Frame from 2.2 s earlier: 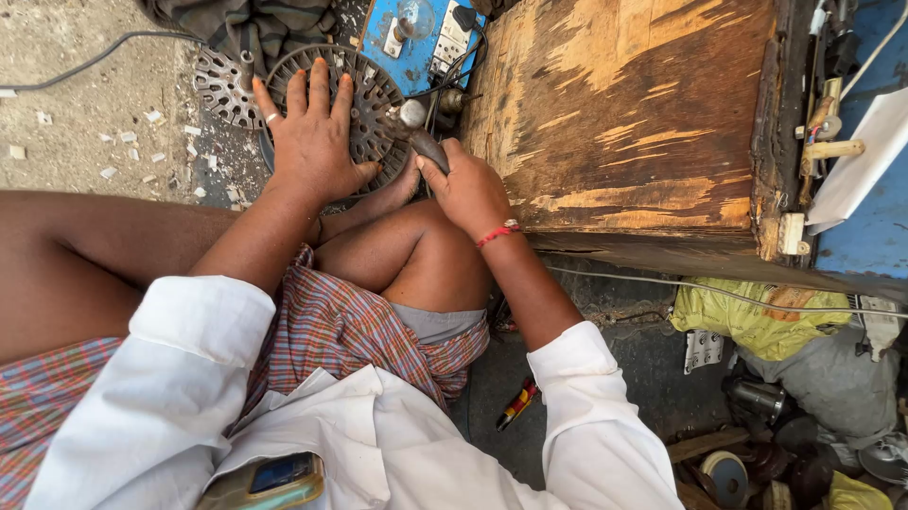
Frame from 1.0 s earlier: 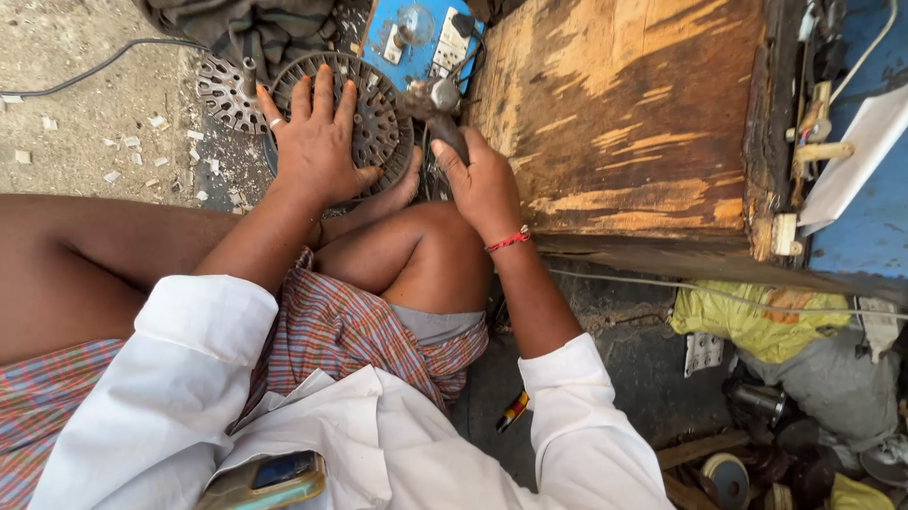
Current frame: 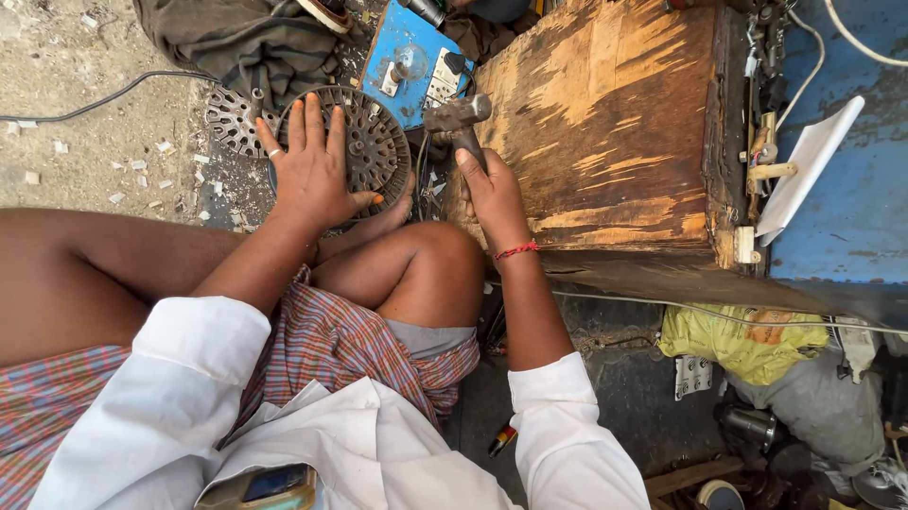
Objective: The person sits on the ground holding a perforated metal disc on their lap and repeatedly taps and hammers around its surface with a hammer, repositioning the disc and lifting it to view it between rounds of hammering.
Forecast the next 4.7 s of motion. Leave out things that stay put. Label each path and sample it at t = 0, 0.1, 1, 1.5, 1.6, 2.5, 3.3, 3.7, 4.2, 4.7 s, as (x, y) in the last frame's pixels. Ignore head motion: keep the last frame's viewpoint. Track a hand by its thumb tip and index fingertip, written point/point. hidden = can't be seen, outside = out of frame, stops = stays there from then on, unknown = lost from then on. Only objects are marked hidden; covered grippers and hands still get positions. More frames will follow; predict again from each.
hammer with wooden handle: (464, 135) (455, 136) (419, 115) (404, 126) (402, 120) (413, 119) (400, 121) (385, 126) (374, 124) (358, 136)
left hand: (373, 199)/(332, 105) (372, 201)/(327, 109) (375, 192)/(327, 112) (375, 192)/(331, 111) (374, 193)/(330, 113) (371, 193)/(327, 111) (374, 192)/(327, 107) (349, 210)/(322, 162) (348, 222)/(339, 177) (348, 215)/(344, 174)
right hand: (461, 152)/(460, 171) (453, 154)/(455, 173) (409, 133)/(423, 146) (402, 140)/(422, 145) (400, 142)/(418, 150) (406, 138)/(419, 144) (397, 138)/(415, 148) (383, 145)/(402, 152) (371, 142)/(389, 141) (359, 157)/(387, 150)

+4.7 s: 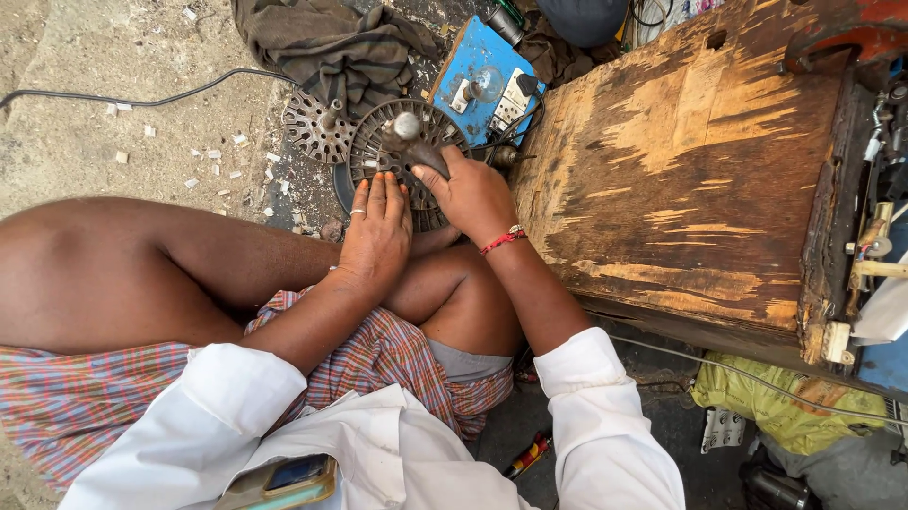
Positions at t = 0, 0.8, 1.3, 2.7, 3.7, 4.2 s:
hammer with wooden handle: (420, 149) (428, 131) (446, 133) (435, 128) (412, 136) (437, 105)
right hand: (419, 170)/(445, 165) (423, 153)/(445, 147) (432, 149)/(448, 138) (425, 150)/(443, 144) (412, 160)/(438, 159) (427, 137)/(443, 134)

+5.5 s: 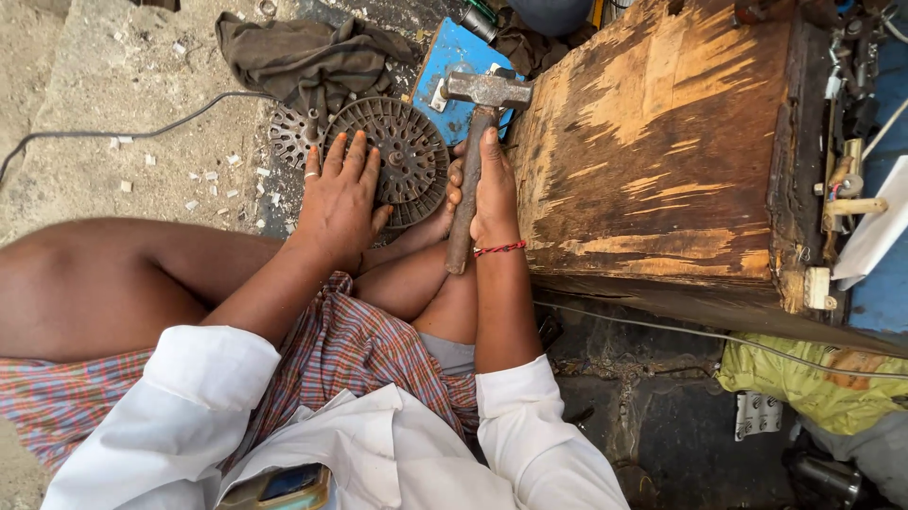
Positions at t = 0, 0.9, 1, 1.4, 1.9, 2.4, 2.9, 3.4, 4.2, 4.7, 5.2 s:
hammer with wooden handle: (478, 135) (483, 151) (482, 152) (481, 151) (480, 151) (479, 152) (480, 150) (452, 145) (447, 154) (460, 144) (451, 151)
large perforated metal disc with slotted rim: (386, 160) (365, 165) (365, 165) (365, 165) (371, 173) (370, 173) (371, 175) (388, 174) (394, 174) stops
left hand: (383, 213)/(370, 151) (373, 168)/(364, 156) (372, 171)/(364, 158) (374, 170)/(370, 149) (376, 173)/(349, 153) (367, 179)/(364, 159) (373, 183)/(368, 163) (409, 190)/(384, 140) (422, 200)/(393, 135) stops
right hand: (497, 133)/(462, 152) (509, 151)/(460, 162) (508, 151)/(460, 162) (508, 150)/(459, 162) (507, 150)/(461, 161) (507, 149)/(461, 161) (501, 145)/(459, 157) (448, 161)/(464, 175) (440, 173)/(465, 184) (452, 163)/(473, 171) (447, 168)/(472, 172)

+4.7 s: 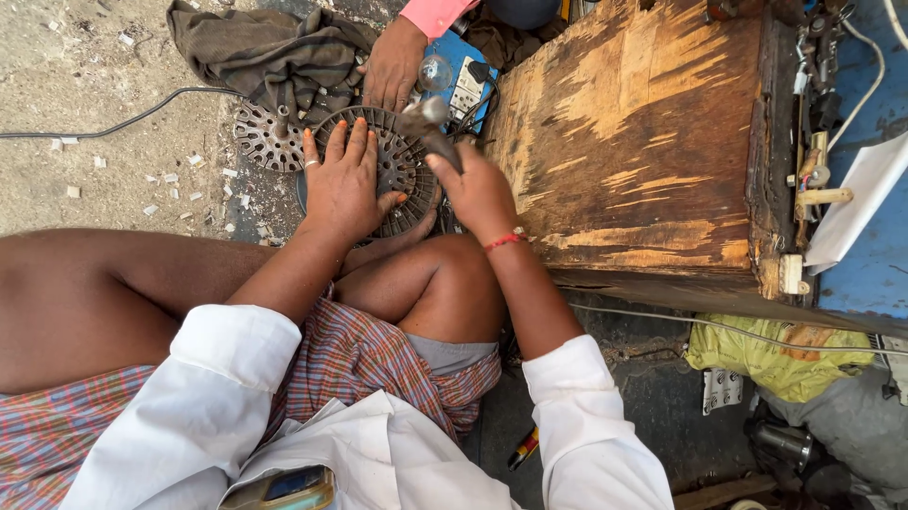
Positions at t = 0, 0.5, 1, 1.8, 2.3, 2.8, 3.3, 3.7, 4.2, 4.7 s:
hammer with wooden handle: (436, 139) (427, 145) (432, 142) (475, 120) (463, 132) (431, 150) (434, 140) (433, 140) (443, 131) (448, 122)
right hand: (429, 159)/(449, 166) (423, 163)/(448, 166) (428, 162)/(452, 167) (464, 140)/(463, 143) (452, 147)/(460, 144) (433, 162)/(460, 166) (429, 154)/(452, 161) (428, 157)/(451, 160) (437, 147)/(449, 151) (442, 140)/(452, 147)

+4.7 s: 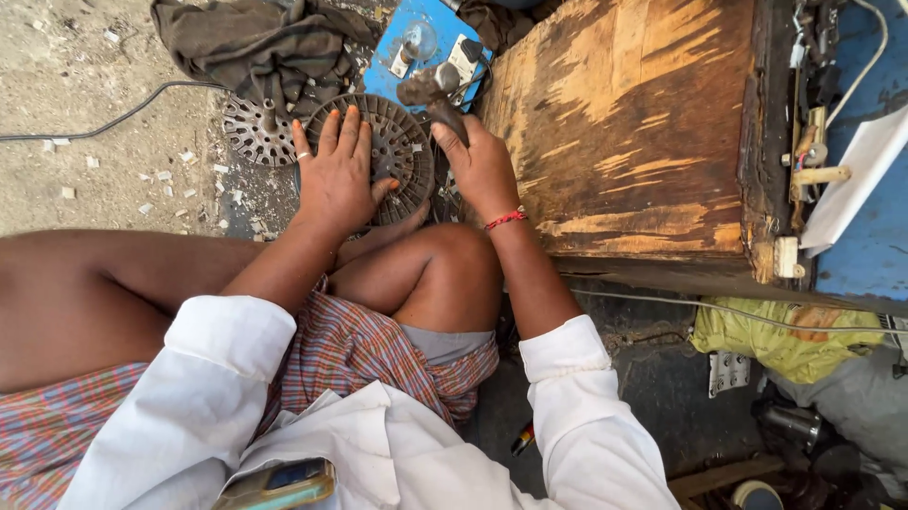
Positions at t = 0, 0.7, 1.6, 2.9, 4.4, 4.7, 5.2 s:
hammer with wooden handle: (441, 109) (430, 102) (404, 106) (456, 98) (439, 94) stops
large perforated metal disc with slotted rim: (366, 162) (368, 154) (372, 159) (358, 161) (343, 160) stops
left hand: (392, 183)/(360, 117) (389, 175)/(359, 112) (393, 197)/(361, 138) (368, 180)/(351, 117) (341, 161)/(336, 153) (334, 165)/(336, 154) (315, 173)/(337, 161)
right hand: (435, 127)/(447, 135) (424, 119)/(444, 134) (400, 126)/(424, 136) (453, 111)/(435, 121) (431, 107)/(419, 119) (421, 108)/(412, 116) (425, 109)/(413, 112)

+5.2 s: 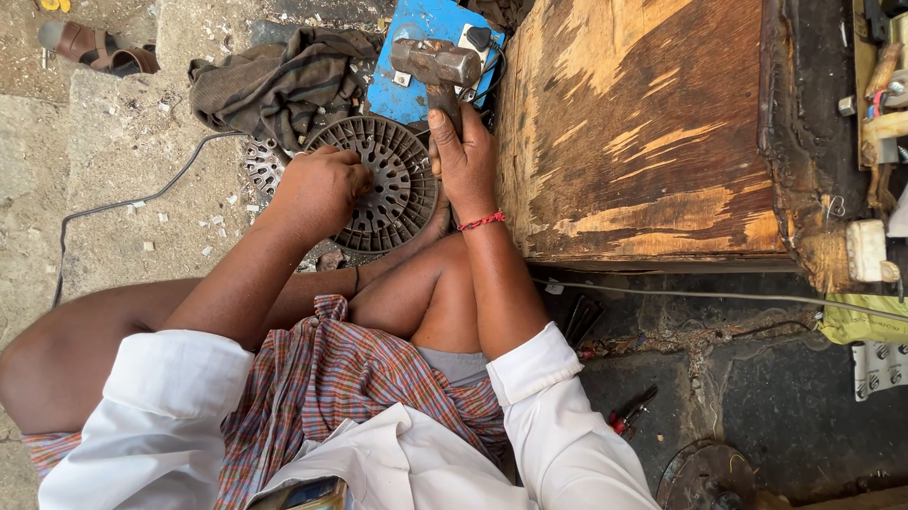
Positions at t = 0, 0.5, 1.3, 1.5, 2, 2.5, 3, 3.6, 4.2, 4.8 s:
hammer with wooden handle: (443, 95) (439, 97) (428, 136) (448, 138) (440, 133) (458, 121) (438, 133) (437, 137) (421, 135) (422, 120)
large perforated metal disc with slotted rim: (370, 183) (360, 185) (380, 178) (389, 173) (392, 172) (390, 175) (388, 176) (388, 178) (392, 177) (393, 172)
left hand: (348, 195)/(367, 180) (333, 194)/(356, 184) (408, 216)/(368, 142) (418, 212)/(372, 134) (423, 215)/(379, 140) (419, 214)/(376, 140) (415, 222)/(374, 147) (413, 223)/(374, 150) (421, 211)/(378, 135) (416, 213)/(359, 151)
right hand: (434, 113)/(429, 118) (432, 113)/(425, 118) (424, 161)/(457, 163) (441, 160)/(475, 168) (438, 156)/(474, 160) (447, 145)/(470, 145) (438, 158)/(468, 154) (435, 159)/(464, 156) (420, 152)/(451, 149) (418, 139)/(445, 140)

